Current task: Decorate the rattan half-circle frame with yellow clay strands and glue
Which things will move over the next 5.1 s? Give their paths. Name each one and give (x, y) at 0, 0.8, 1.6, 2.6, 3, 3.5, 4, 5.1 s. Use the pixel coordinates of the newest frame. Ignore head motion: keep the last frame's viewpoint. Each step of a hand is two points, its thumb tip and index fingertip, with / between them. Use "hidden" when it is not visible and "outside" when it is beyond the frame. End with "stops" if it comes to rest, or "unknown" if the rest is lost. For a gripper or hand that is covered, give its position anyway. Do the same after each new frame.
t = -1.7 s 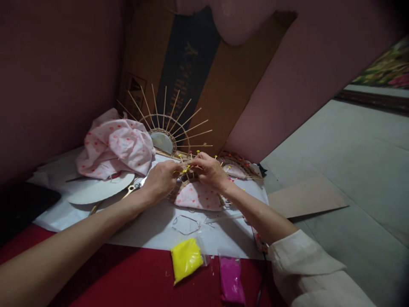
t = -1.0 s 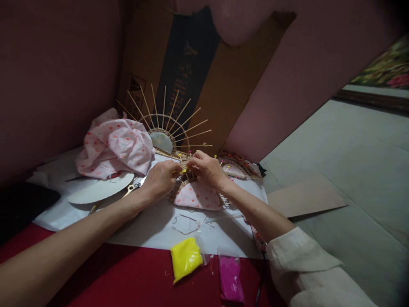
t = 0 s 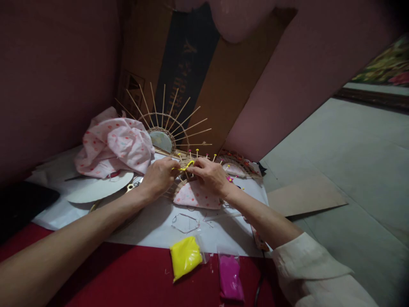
yellow clay strand: (186, 166) (186, 166) (188, 165) (189, 164) (187, 164) (180, 162) (178, 165) (177, 167)
left hand: (176, 170)/(180, 171) (175, 169)/(178, 171) (176, 168)/(180, 169) (181, 161)/(182, 164) (175, 162)/(182, 156) (176, 164)/(179, 165) (171, 168)/(175, 169) (172, 173)/(176, 175)
right hand: (195, 172)/(186, 170) (194, 174)/(185, 171) (191, 175)/(183, 171) (192, 174)/(185, 170) (190, 173)/(186, 170) (190, 170)/(183, 166) (190, 169)/(183, 167) (186, 169)/(177, 166)

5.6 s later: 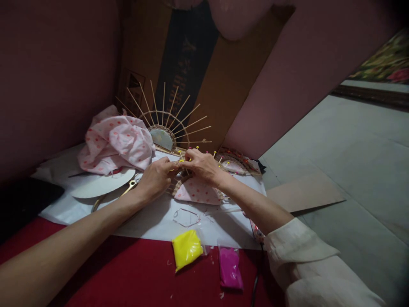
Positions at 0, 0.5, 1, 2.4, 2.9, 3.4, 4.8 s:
left hand: (175, 170)/(181, 168) (171, 172)/(175, 172) (171, 172)/(175, 172) (166, 166)/(170, 162) (166, 168)/(173, 168) (166, 168)/(173, 167) (167, 166)/(173, 160)
right hand: (186, 164)/(177, 166) (186, 169)/(178, 169) (186, 170)/(176, 168) (183, 176)/(179, 173) (183, 178)/(178, 173) (183, 179)/(177, 174) (190, 176)/(181, 170)

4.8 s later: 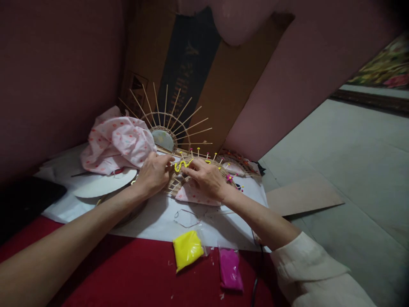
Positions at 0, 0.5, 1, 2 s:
yellow clay strand: (181, 165) (185, 165) (184, 164) (176, 171)
multicolored hot glue gun: (259, 230) (259, 230) (262, 219) (183, 178)
right hand: (191, 177)/(182, 171) (249, 193)/(244, 189) (254, 219)/(256, 217) (188, 175)/(191, 187)

